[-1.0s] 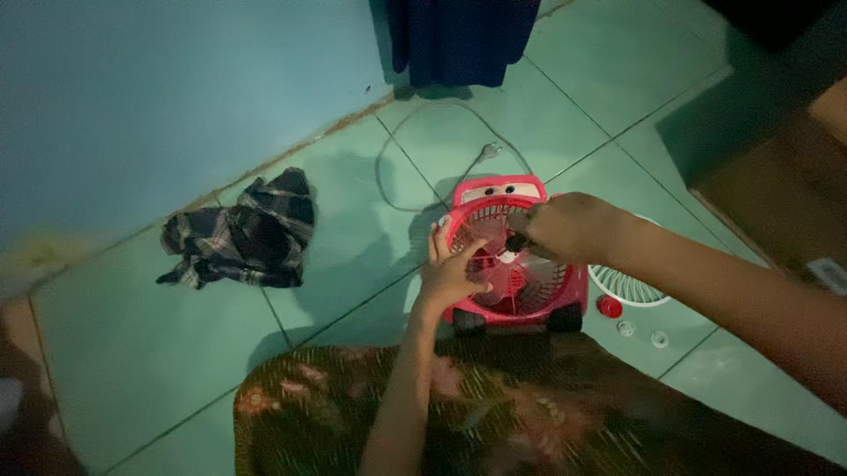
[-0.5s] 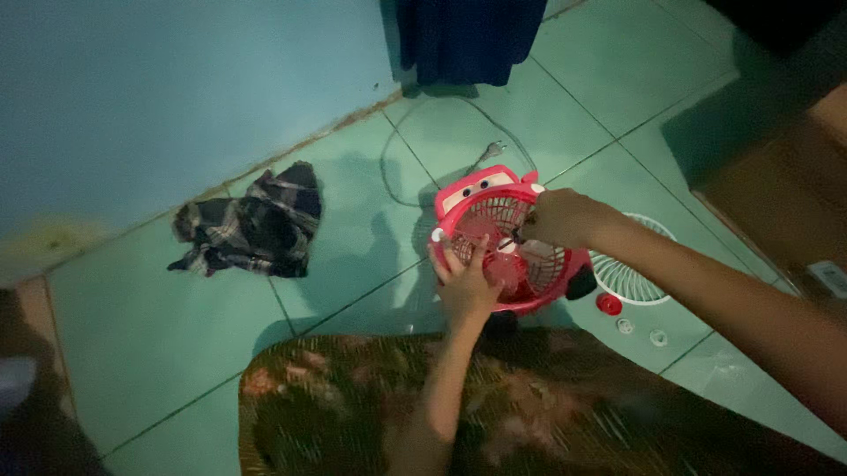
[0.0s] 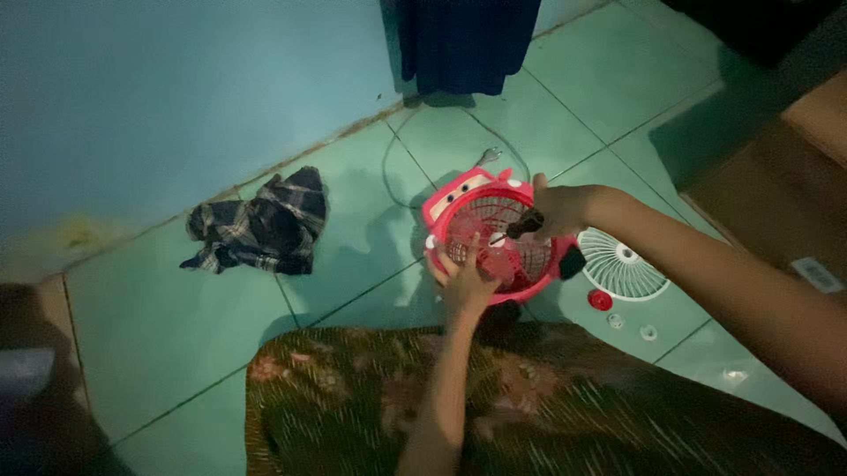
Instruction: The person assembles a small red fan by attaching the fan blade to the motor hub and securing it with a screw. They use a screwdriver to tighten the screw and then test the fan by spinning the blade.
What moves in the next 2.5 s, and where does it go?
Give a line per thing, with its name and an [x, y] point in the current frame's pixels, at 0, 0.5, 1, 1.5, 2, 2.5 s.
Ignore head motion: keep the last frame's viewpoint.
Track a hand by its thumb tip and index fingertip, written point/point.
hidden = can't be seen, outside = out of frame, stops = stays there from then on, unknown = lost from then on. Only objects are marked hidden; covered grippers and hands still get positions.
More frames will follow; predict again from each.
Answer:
dark-handled screwdriver: [527, 222] [505, 229] [506, 223] [497, 232] stops
left hand: [504, 282]/[475, 234] [486, 291]/[478, 244] [500, 280]/[469, 247] [465, 268]/[445, 229] [493, 257]/[475, 225] [497, 261]/[466, 225]
right hand: [536, 243]/[546, 185] [501, 229]/[516, 214] [514, 214]/[513, 207] [509, 237]/[497, 202] [498, 236]/[514, 202] [512, 224]/[505, 206]

